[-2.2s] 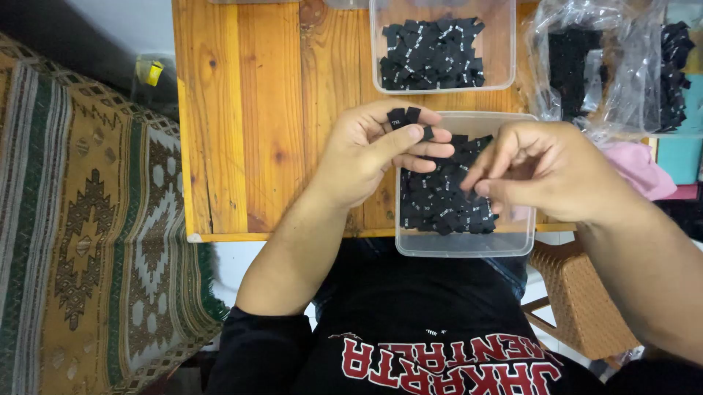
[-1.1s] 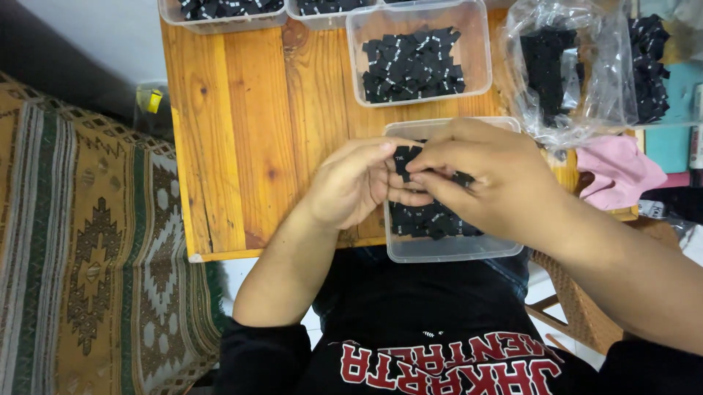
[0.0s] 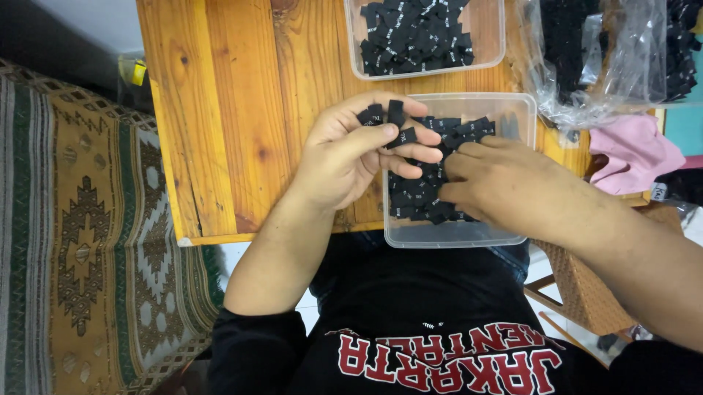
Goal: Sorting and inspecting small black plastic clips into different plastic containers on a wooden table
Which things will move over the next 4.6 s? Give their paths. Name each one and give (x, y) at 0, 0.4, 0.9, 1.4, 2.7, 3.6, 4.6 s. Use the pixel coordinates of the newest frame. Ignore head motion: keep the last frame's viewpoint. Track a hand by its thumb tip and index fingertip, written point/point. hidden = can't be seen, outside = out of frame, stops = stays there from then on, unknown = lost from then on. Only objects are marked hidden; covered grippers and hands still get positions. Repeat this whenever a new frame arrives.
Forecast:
bunch of small black tags: (388, 122) (388, 124) (405, 142) (406, 158) (398, 162) (389, 150) (391, 152)
left hand: (399, 127)/(424, 112) (395, 130)/(422, 113) (415, 141)/(439, 131) (415, 150)/(435, 139) (372, 142)/(423, 129) (365, 144)/(405, 115) (369, 147)/(411, 115)
right hand: (459, 201)/(455, 202) (451, 201)/(463, 203) (468, 190)/(456, 187) (449, 185)/(432, 180) (442, 181)/(437, 174) (467, 197)/(446, 184) (458, 193)/(458, 193)

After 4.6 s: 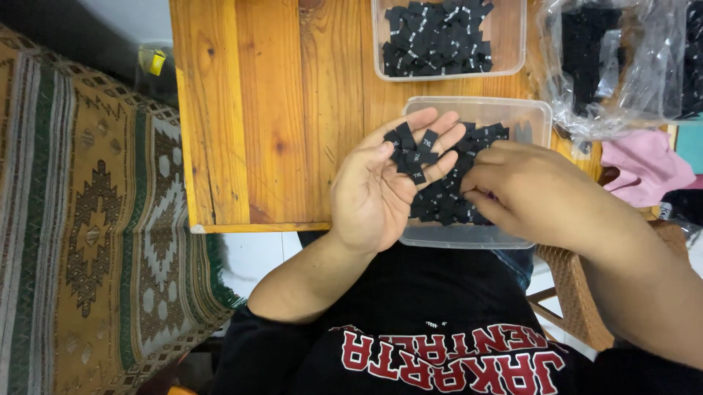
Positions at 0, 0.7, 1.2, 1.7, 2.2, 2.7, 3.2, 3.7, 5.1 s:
bunch of small black tags: (411, 151) (425, 166) (405, 144) (405, 146) (411, 150) (425, 161) (408, 149) stops
left hand: (390, 145)/(433, 117) (426, 167)/(449, 134) (394, 146)/(425, 108) (395, 148)/(424, 110) (406, 153)/(434, 116) (420, 159)/(452, 127) (397, 145)/(431, 111) stops
right hand: (471, 197)/(471, 196) (442, 193)/(466, 192) (472, 201)/(456, 183) (464, 197)/(473, 201) (472, 200)/(466, 194) (452, 185)/(451, 178) (464, 182)/(469, 181) (462, 200)/(465, 200) (479, 192)/(473, 187)

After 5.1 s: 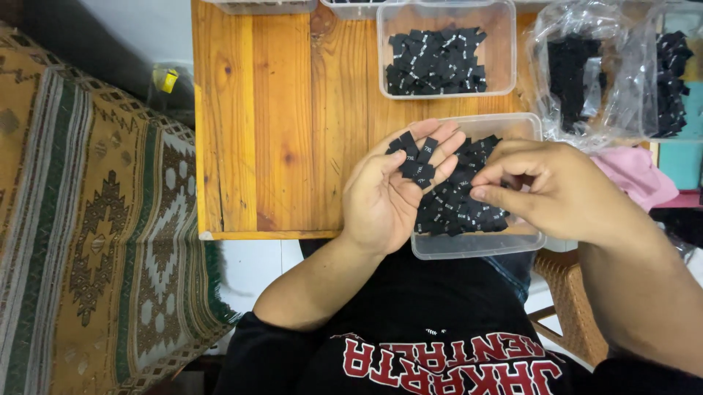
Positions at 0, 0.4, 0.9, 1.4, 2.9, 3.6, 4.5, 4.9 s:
clear square plastic container of black tags: (478, 187) (478, 187) (476, 187) (478, 186) (467, 183) (454, 177) stops
bunch of small black tags: (413, 158) (423, 160) (411, 79) (424, 13) (400, 10) (400, 10) hidden hidden
left hand: (402, 155)/(435, 126) (425, 162)/(445, 128) (418, 81)/(432, 39) outside outside outside outside outside/(381, 16)
right hand: (475, 199)/(469, 195) (441, 176)/(459, 185) (537, 171)/(545, 175) (569, 218)/(556, 207) (476, 247)/(527, 210) (470, 232)/(517, 210) (541, 252)/(569, 204) (554, 252)/(571, 202)

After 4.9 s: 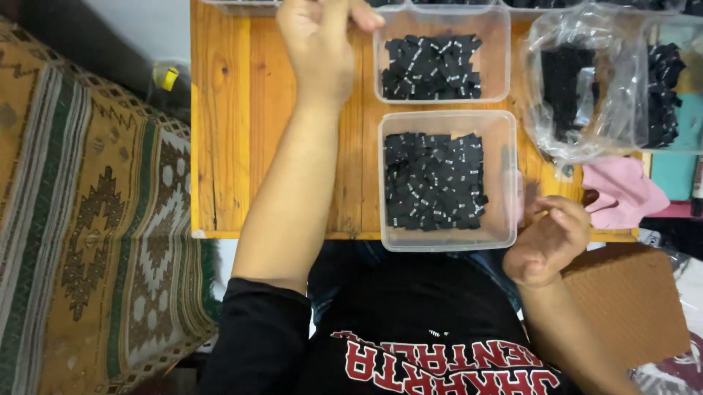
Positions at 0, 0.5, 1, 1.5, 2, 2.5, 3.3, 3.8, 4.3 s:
left hand: outside/(371, 26) (436, 40)/(443, 32) (444, 59)/(446, 61) (470, 113)/(480, 93) (444, 59)/(463, 39) (427, 37)/(447, 41) (412, 26)/(425, 35) (413, 34)/(432, 42) (428, 84)/(440, 94)
right hand: (539, 262)/(557, 214) (442, 169)/(464, 164) (454, 146)/(472, 156) (469, 103)/(486, 113) (424, 188)/(416, 178) (413, 192)/(406, 187) (414, 197)/(417, 196) (418, 187)/(421, 192) (453, 180)/(460, 161)

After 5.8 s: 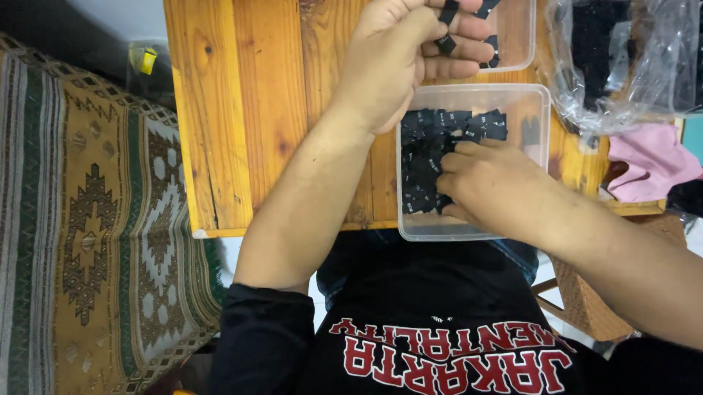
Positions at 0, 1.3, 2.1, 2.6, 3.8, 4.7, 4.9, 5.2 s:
bunch of small black tags: (446, 29) (477, 98) (454, 34) (463, 61) (417, 54) (425, 58) (409, 45) (409, 46)
left hand: (442, 27)/(475, 10) (479, 91)/(513, 88) (446, 11)/(472, 3) (464, 35)/(487, 33) (448, 15)/(454, 8) (436, 4)/(496, 13) (419, 1)/outside (419, 4)/outside
right hand: (445, 217)/(456, 195) (499, 101)/(507, 100) (436, 190)/(438, 181) (452, 175)/(451, 169) (524, 134)/(537, 118) (529, 72)/(525, 70) (458, 147)/(454, 138) (450, 166)/(458, 157)

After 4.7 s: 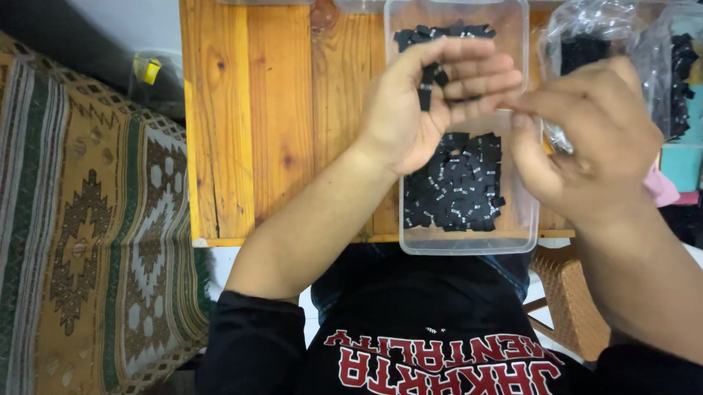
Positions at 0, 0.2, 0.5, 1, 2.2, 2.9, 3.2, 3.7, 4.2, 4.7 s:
bunch of small black tags: (431, 86) (415, 73) (415, 75) (403, 56) (465, 130) (460, 123) (458, 143) (458, 139) (430, 101) (436, 101)
small black tag: hidden hidden hidden hidden (514, 158) (506, 145) (537, 152) hidden hidden hidden
left hand: (441, 40)/(495, 51) (425, 36)/(466, 19) (426, 38)/(464, 19) (454, 51)/(462, 13) (515, 152)/(511, 152) (515, 132)/(507, 139) (503, 115)/(514, 130) (482, 90)/(509, 118) (445, 58)/(467, 67) (442, 55)/(474, 68)
right hand: (524, 103)/(520, 100) (456, 168)/(453, 159) (447, 185)/(454, 177) (448, 180)/(456, 178) (538, 161)/(525, 158) (505, 152)/(515, 156) (536, 160)/(543, 166) (473, 156)/(481, 146) (506, 200)/(501, 184) (468, 210)/(491, 185)

